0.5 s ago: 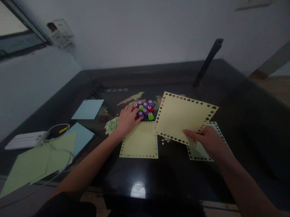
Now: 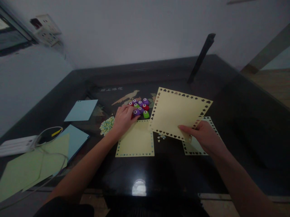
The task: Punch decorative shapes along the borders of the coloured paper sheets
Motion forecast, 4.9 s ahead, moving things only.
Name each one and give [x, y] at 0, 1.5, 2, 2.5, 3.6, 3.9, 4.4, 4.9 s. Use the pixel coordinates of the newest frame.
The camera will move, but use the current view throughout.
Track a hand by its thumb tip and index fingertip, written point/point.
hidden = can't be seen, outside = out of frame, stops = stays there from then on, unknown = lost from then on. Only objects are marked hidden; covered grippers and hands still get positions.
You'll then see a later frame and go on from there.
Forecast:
yellow paper sheet with punched border: [179, 114] hidden [192, 107] hidden [185, 114] stops
purple craft punch: [136, 113] [156, 138] stops
left hand: [138, 116]/[136, 111] [161, 145]/[157, 135] [161, 145]/[155, 137] [161, 145]/[156, 136] [160, 141]/[158, 136] stops

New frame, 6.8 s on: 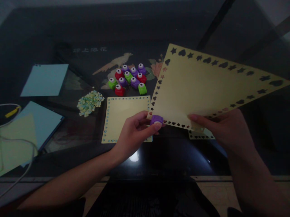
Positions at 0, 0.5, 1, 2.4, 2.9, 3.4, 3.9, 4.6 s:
yellow paper sheet with punched border: [202, 89] [202, 88] [202, 88] [204, 86] [210, 86] [213, 84] [221, 81] [224, 81]
purple craft punch: [157, 121] [157, 121] [156, 121] [155, 117] [158, 119] [160, 120] [162, 124] [162, 124]
left hand: [162, 124]/[160, 121] [162, 123]/[160, 121] [161, 124]/[160, 120] [160, 120]/[160, 118] [164, 124]/[162, 118] [165, 127]/[163, 117] [163, 133]/[166, 114] [161, 131]/[164, 118]
right hand: [188, 117]/[190, 112] [189, 118]/[191, 111] [188, 117]/[190, 112] [189, 118]/[191, 110] [190, 116]/[192, 108] [193, 113]/[196, 110] [199, 113]/[201, 112] [200, 114]/[201, 113]

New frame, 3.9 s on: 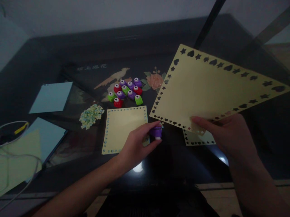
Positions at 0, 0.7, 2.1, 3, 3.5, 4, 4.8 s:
yellow paper sheet with punched border: [206, 90] [209, 91] [268, 87] [253, 96] [221, 104] [211, 107] [206, 122]
purple craft punch: [157, 133] [156, 134] [179, 83] [189, 82] stops
left hand: [160, 141]/[161, 123] [157, 139]/[159, 127] [184, 89]/[183, 83] [192, 85]/[191, 82] [189, 92]/[188, 99] [184, 108]/[180, 105] [184, 122]/[186, 122]
right hand: [192, 120]/[194, 119] [192, 121]/[193, 120] [263, 107]/[258, 104] [258, 111]/[247, 109] [234, 117]/[227, 112] [235, 114]/[230, 110] [227, 121]/[226, 110]

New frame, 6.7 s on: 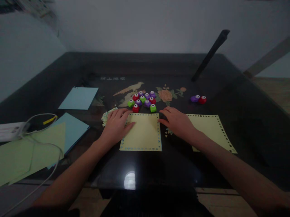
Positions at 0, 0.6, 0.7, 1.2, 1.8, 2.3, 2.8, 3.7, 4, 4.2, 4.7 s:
yellow paper sheet with punched border: [142, 131] [142, 131] [142, 131] [142, 130] [142, 131] [142, 129] [143, 122] [150, 118] stops
left hand: [133, 121]/[133, 112] [134, 123]/[134, 113] [134, 123]/[134, 113] [127, 117]/[132, 110] [125, 113]/[129, 109] [128, 117]/[128, 110] [126, 113]/[125, 110] [141, 129]/[135, 138] [142, 131]/[136, 140] stops
right hand: [159, 120]/[160, 114] [156, 122]/[157, 115] [156, 122]/[157, 116] [156, 121]/[158, 117] [158, 117]/[160, 119] [159, 116]/[160, 118] [158, 113]/[160, 112] [168, 120]/[166, 122] stops

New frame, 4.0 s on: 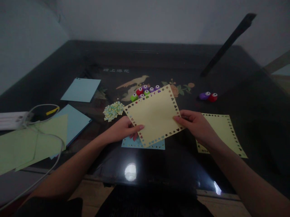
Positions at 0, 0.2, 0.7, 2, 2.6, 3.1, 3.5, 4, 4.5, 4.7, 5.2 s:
yellow paper sheet with punched border: [155, 115] [154, 115] [155, 115] [107, 77] [116, 81] [128, 85] [168, 93] [157, 93] [158, 94] [160, 94] [161, 97]
purple craft punch: [152, 90] [152, 90] [152, 90] [152, 90] [152, 88] [176, 89] [194, 133] [184, 130] [185, 130] [184, 131] [183, 132]
left hand: [145, 127]/[138, 137] [144, 127]/[139, 136] [145, 128]/[139, 137] [115, 95]/[116, 107] [121, 98]/[123, 110] [130, 105]/[131, 117] [167, 119]/[164, 132] [163, 121]/[162, 132] [164, 124]/[163, 134] [165, 125]/[165, 136] [167, 127]/[165, 137]
right hand: [173, 118]/[171, 120] [172, 118]/[171, 120] [173, 117]/[171, 118] [167, 105]/[165, 110] [151, 90]/[151, 89] [179, 86]/[174, 88] [193, 134]/[189, 126] [184, 134]/[180, 125] [185, 134]/[181, 125] [184, 136]/[180, 126] [182, 137]/[180, 128]

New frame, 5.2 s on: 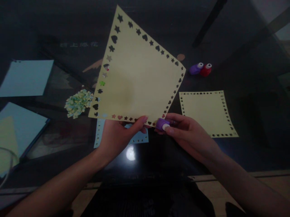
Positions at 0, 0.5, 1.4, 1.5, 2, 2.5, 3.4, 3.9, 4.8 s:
yellow paper sheet with punched border: [135, 75] [138, 74] [139, 76] [138, 76] [139, 73] [138, 75] [129, 70] [124, 68] [122, 66]
purple craft punch: [163, 125] [163, 125] [162, 126] [162, 126] [161, 125] [162, 125] [162, 123] [168, 119] [169, 117]
right hand: [164, 130]/[163, 118] [164, 129]/[163, 118] [162, 129]/[162, 119] [162, 129]/[162, 119] [162, 128]/[162, 120] [163, 128]/[163, 120] [163, 129]/[162, 117] [169, 121]/[164, 110] [171, 116]/[166, 111]

